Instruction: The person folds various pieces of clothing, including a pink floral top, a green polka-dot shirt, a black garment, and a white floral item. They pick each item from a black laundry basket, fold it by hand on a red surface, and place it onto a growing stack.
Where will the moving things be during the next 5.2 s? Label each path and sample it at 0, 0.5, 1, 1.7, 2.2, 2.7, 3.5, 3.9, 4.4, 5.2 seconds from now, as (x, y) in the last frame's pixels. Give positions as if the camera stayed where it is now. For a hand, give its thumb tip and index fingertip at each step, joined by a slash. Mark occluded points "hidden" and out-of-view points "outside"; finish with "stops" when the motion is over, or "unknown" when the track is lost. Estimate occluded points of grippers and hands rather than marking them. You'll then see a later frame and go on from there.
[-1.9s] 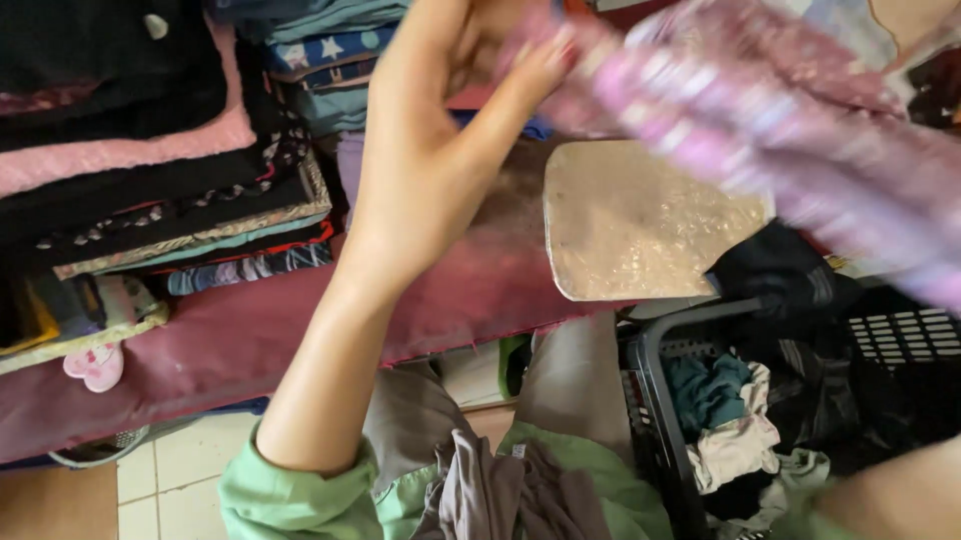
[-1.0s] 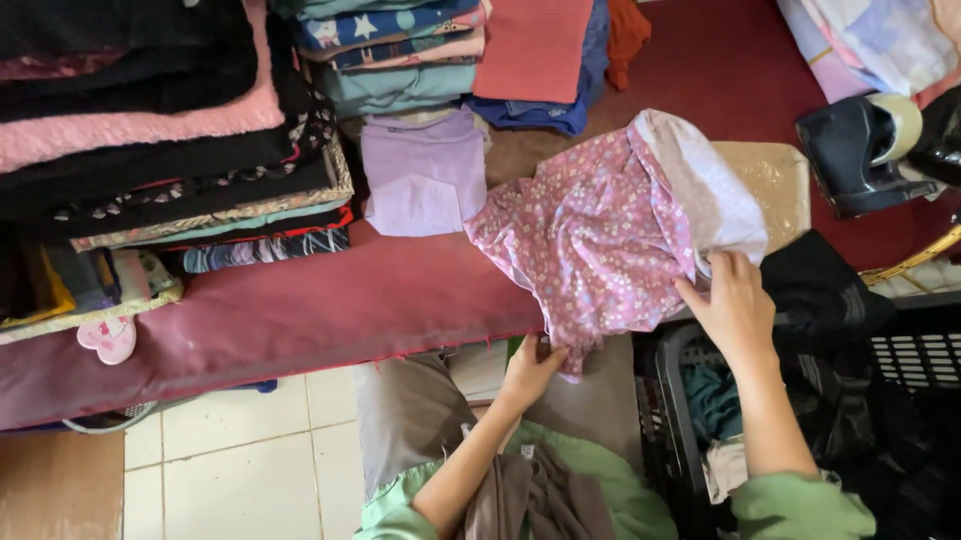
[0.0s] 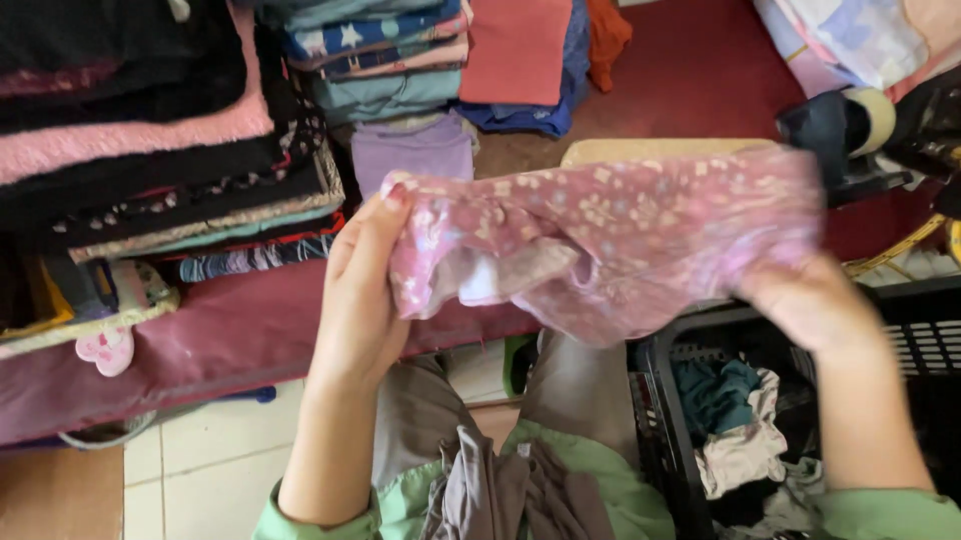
pink floral top: (616, 240) (666, 165) (611, 242) (627, 276) (629, 259) (644, 262) (794, 58) (664, 220) (670, 238) (659, 243)
left hand: (394, 194)/(438, 196) (456, 94)/(458, 81) (478, 329)/(479, 308) (485, 370)/(477, 350) (553, 245)/(515, 198) (495, 217)/(495, 210) (570, 139)/(585, 86) (548, 332)/(543, 311) (542, 353)/(538, 328) (527, 352)/(538, 328)
right hand: (743, 242)/(729, 211) outside/(916, 77) (779, 305)/(783, 299) (792, 333)/(798, 327) (675, 169)/(676, 151) (727, 146)/(730, 141) unknown

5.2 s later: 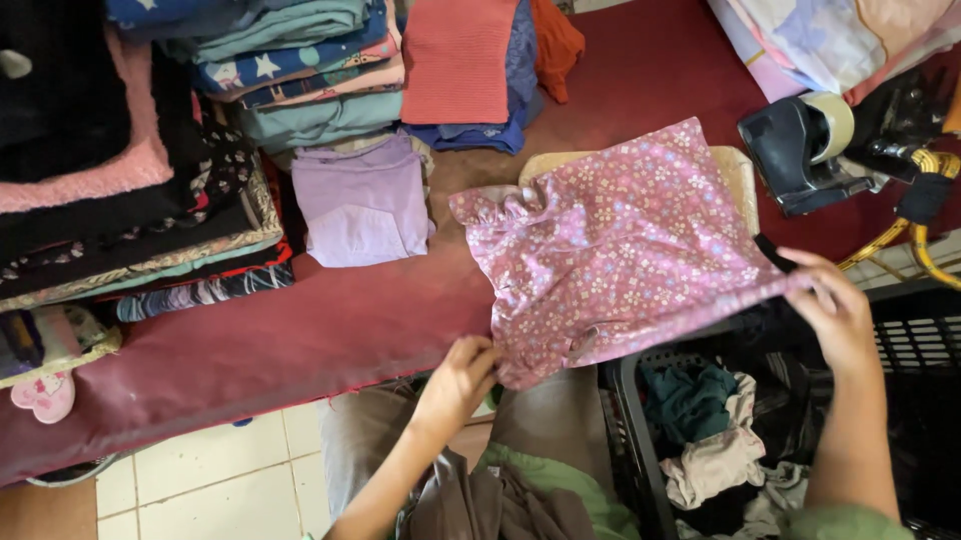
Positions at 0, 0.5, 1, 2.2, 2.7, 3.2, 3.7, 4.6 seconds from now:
pink floral top: (619, 255) (619, 223) (675, 243) (589, 251) (594, 248) (599, 247) (602, 261) (571, 271)
left hand: (489, 373)/(499, 348) (510, 305)/(501, 305) (409, 136)/(429, 103) (465, 327)/(446, 300) (474, 222)/(464, 183) (459, 250)/(461, 229) (465, 285)/(482, 255) (420, 320)/(428, 306)
right hand: (789, 292)/(787, 283) (748, 247)/(745, 237) outside/(947, 120) (719, 262)/(727, 256) (684, 174)/(673, 148) (719, 180)/(722, 179) (735, 222)/(738, 216) (483, 362)/(464, 326)

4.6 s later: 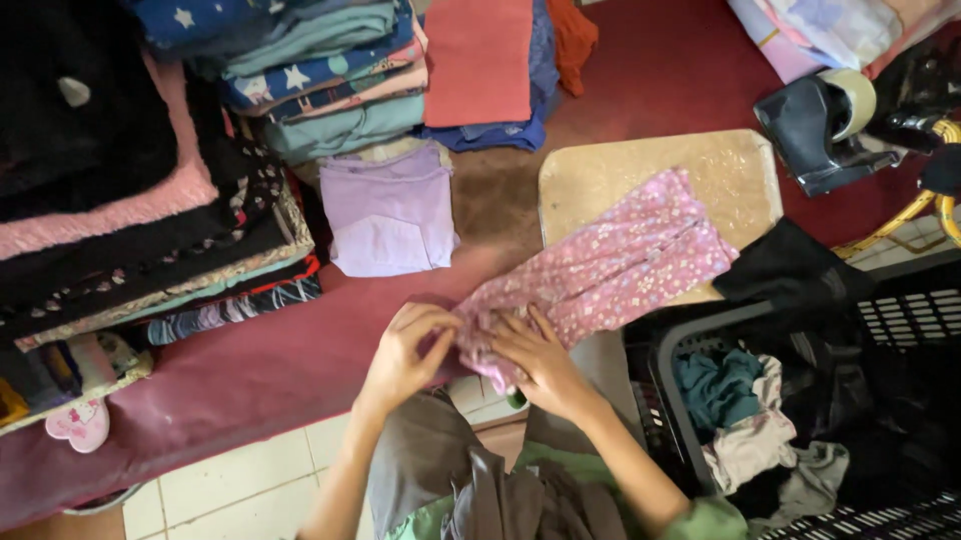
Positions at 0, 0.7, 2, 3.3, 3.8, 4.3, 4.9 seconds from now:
pink floral top: (598, 278) (610, 297) (567, 350) (395, 212) (389, 202) stops
left hand: (445, 333)/(453, 318) (525, 294)/(533, 273) (573, 338)/(565, 313) (442, 221)/(397, 163) (541, 264)/(547, 236) (736, 452)/(735, 417) (726, 455)/(717, 433)
right hand: (508, 371)/(488, 336) (677, 293)/(650, 269) (597, 354)/(613, 332) (466, 285)/(475, 261) (868, 517)/(848, 491) (827, 423)/(856, 425) (779, 436)/(806, 425)

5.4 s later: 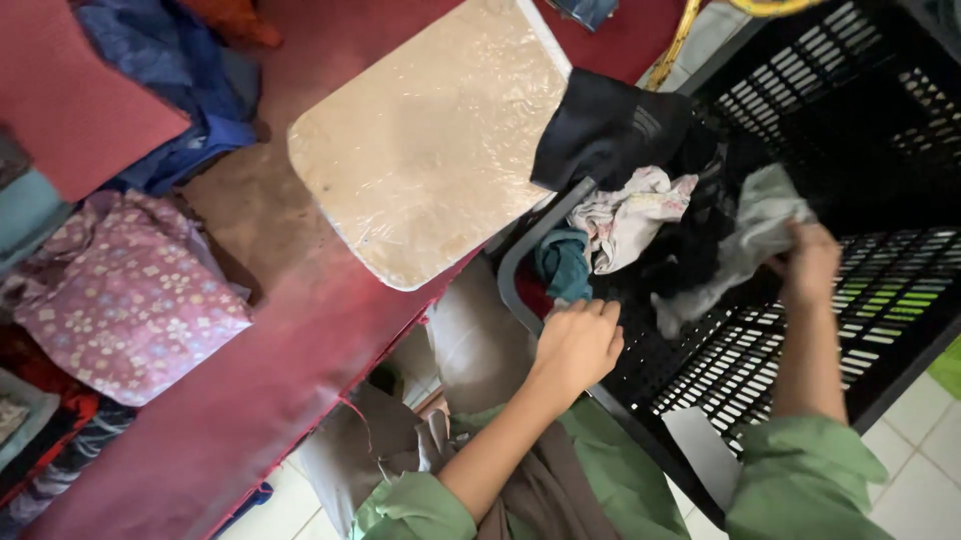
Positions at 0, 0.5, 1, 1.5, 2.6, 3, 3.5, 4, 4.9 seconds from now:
green polka-dot shirt: (751, 240) (648, 299) (92, 313) (343, 283) (268, 427) (327, 401) (372, 412) (437, 413) (381, 423)
left hand: (617, 333)/(606, 323) (608, 292)/(618, 262) (36, 379)/outside (380, 405)/(372, 385) outside/(366, 531) (330, 513)/(326, 500) (480, 410)/(457, 370) (431, 428)/(421, 385) (297, 518)/(318, 500)
right hand: (790, 223)/(782, 227) (723, 270)/(708, 270) (684, 61)/(652, 29) (480, 384)/(465, 378) outside outside (147, 206)/(134, 200) (308, 434)/(288, 429) (536, 244)/(516, 245)

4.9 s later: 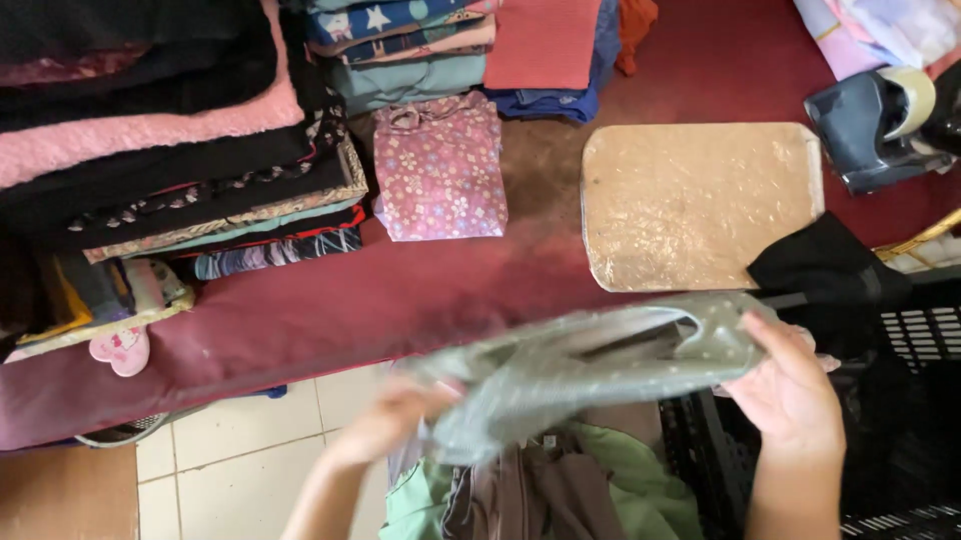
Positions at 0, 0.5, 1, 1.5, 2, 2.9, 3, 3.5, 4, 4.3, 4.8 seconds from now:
green polka-dot shirt: (586, 368) (507, 329) (501, 330) (502, 335) (502, 332) (790, 295) (733, 228) (607, 225) (666, 251) (747, 296) (718, 238)
left hand: (442, 401)/(457, 400) (323, 328)/(304, 311) (444, 343)/(435, 328) (436, 341)/(437, 324) (439, 340)/(435, 335) (685, 374)/(670, 340) (659, 323)/(642, 301) (530, 305)/(528, 313) (525, 269)/(543, 268) (505, 204)/(534, 204) (504, 173)/(540, 185)
right hand: (768, 318)/(751, 309) (703, 282)/(697, 272) (575, 297)/(578, 275) (602, 292)/(602, 285) (570, 300)/(578, 283) (927, 35)/(939, 23) (764, 61)/(773, 46) (735, 254)/(749, 266) (920, 250)/(910, 259) outside outside

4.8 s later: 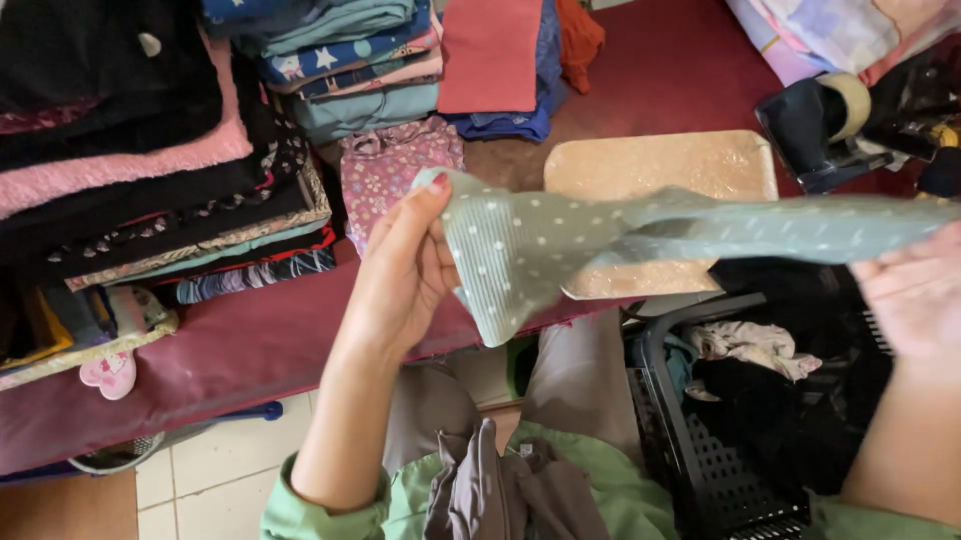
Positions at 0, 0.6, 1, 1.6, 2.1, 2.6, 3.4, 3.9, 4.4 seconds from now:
green polka-dot shirt: (646, 237) (681, 128) (624, 252) (640, 273) (640, 261) (630, 196) (607, 219) (619, 215) (611, 220)
left hand: (431, 187)/(469, 196) (512, 113)/(508, 141) (546, 338)/(555, 345) (516, 245)/(503, 226) (516, 185)/(509, 186) (522, 176)/(517, 147) (559, 324)/(558, 278) (544, 334)/(569, 315) (536, 313)/(545, 299)
right hand: (926, 237)/(917, 239) (957, 175)/(948, 167) (794, 292)/(790, 277) (775, 207)/(772, 205) (748, 161)/(745, 168) (695, 115)/(697, 95) (696, 234)/(701, 192) (616, 326)/(621, 262) (699, 260)/(683, 249)

